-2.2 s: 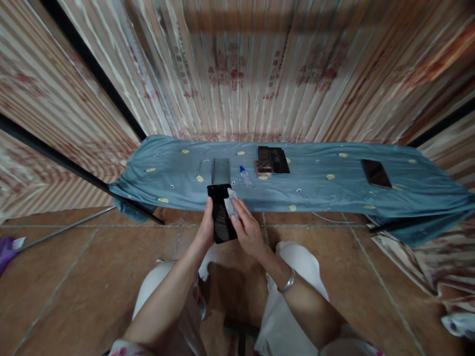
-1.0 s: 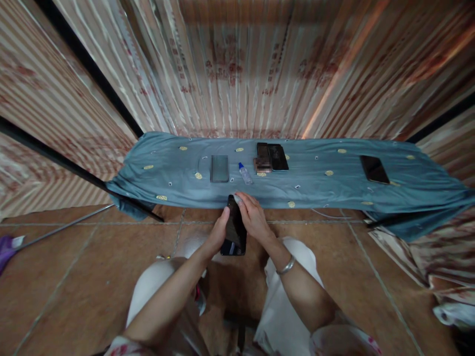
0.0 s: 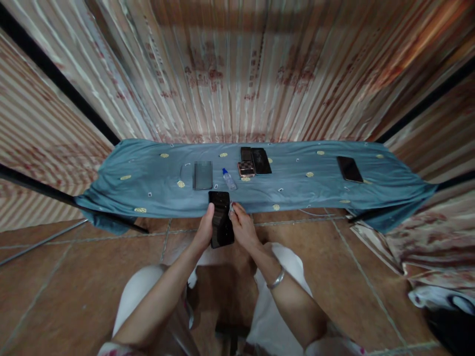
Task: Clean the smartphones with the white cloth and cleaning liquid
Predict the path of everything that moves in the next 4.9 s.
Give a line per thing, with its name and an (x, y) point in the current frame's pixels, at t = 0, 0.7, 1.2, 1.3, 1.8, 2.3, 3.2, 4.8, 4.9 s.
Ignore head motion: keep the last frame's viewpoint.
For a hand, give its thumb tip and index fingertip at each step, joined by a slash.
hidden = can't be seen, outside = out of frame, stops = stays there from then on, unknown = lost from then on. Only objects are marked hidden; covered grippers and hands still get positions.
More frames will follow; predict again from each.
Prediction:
black smartphone with dark teal back: (225, 221) (236, 216) (240, 209) (236, 207) (217, 201) (208, 201) (204, 205) hidden (206, 237)
small white cloth: (231, 210) (246, 215) (252, 214) (248, 216) (227, 232) (216, 234) (210, 221) (206, 212) (202, 218)
right hand: (230, 212)/(226, 204) (244, 217)/(239, 220) (249, 214)/(243, 215) (246, 214)/(241, 217) (230, 223)/(225, 227) (220, 226)/(218, 216) (216, 247)/(201, 229) (204, 218)/(203, 208) (203, 217)/(204, 207)

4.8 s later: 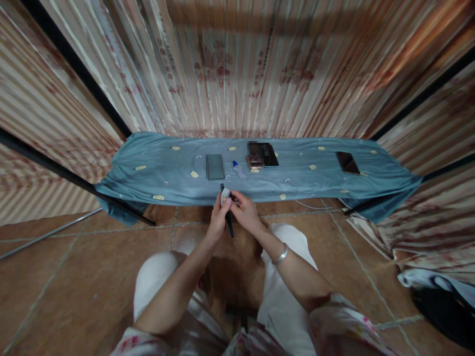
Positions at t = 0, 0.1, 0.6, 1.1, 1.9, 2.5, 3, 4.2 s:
black smartphone with dark teal back: hidden (227, 217) (228, 221) (222, 212) (200, 201) (209, 206) (222, 216) (222, 220)
small white cloth: (226, 196) (222, 201) (223, 194) (216, 188) (198, 215) (217, 205) (215, 198) (217, 193)
right hand: (225, 201)/(222, 192) (223, 200)/(222, 192) (225, 193)/(221, 190) (220, 194)/(213, 184) (204, 223)/(194, 223) (221, 210)/(213, 207) (221, 202)/(211, 195) (224, 195)/(212, 187)

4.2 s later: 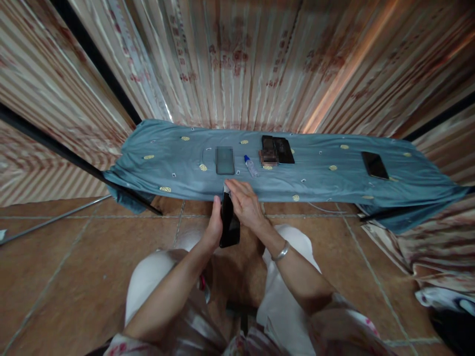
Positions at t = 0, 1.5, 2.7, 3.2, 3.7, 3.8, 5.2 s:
black smartphone with dark teal back: (229, 219) hidden (199, 198) (204, 198) (208, 198) (209, 198) (232, 203)
small white cloth: (226, 189) (227, 191) (216, 210) (216, 212) (205, 215) (206, 214) (246, 198)
right hand: (233, 192)/(222, 182) (233, 201)/(223, 183) (224, 222)/(212, 210) (220, 224)/(208, 216) (208, 228)/(197, 217) (208, 227)/(198, 215) (244, 194)/(239, 198)

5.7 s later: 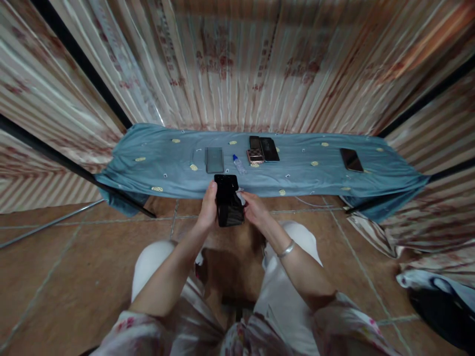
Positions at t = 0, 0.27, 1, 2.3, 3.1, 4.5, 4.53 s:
small white cloth: (240, 198) (245, 194) (240, 192) (250, 190) (233, 188) stops
left hand: (215, 182)/(221, 182) (241, 203)/(222, 182) (246, 212)/(234, 190) (233, 198)/(249, 202) (229, 197)/(237, 196) (220, 192)/(232, 193) (220, 192)/(232, 193)
right hand: (235, 192)/(236, 196) (242, 187)/(243, 194) (239, 190)/(236, 189) (247, 181)/(244, 187) (235, 193)/(230, 180) (237, 197)/(228, 187) (237, 197)/(227, 187)

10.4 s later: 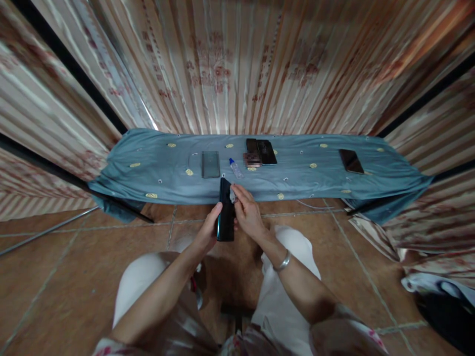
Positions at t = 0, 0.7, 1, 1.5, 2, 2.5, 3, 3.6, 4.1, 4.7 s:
black smartphone with dark teal back: (226, 210) (221, 204) (232, 214) (218, 202) (206, 191) (203, 193) (201, 193) (202, 192) (211, 198) (229, 209)
small white cloth: (233, 194) (225, 199) (230, 193) (220, 198) (215, 211) (218, 214) (218, 212) (219, 213) (219, 208) (235, 194)
left hand: (224, 201)/(233, 209) (219, 196)/(228, 198) (230, 205)/(239, 209) (220, 200)/(225, 200) (213, 191)/(210, 191) (204, 186)/(214, 196) (194, 184)/(208, 189) (195, 184)/(213, 187) (206, 191)/(219, 195) (228, 205)/(231, 198)
right hand: (237, 200)/(228, 185) (231, 208)/(219, 192) (236, 201)/(225, 184) (226, 208)/(214, 192) (221, 215)/(211, 204) (218, 218)/(212, 210) (221, 217)/(213, 210) (221, 216)/(214, 207) (222, 213)/(212, 205) (238, 196)/(231, 189)

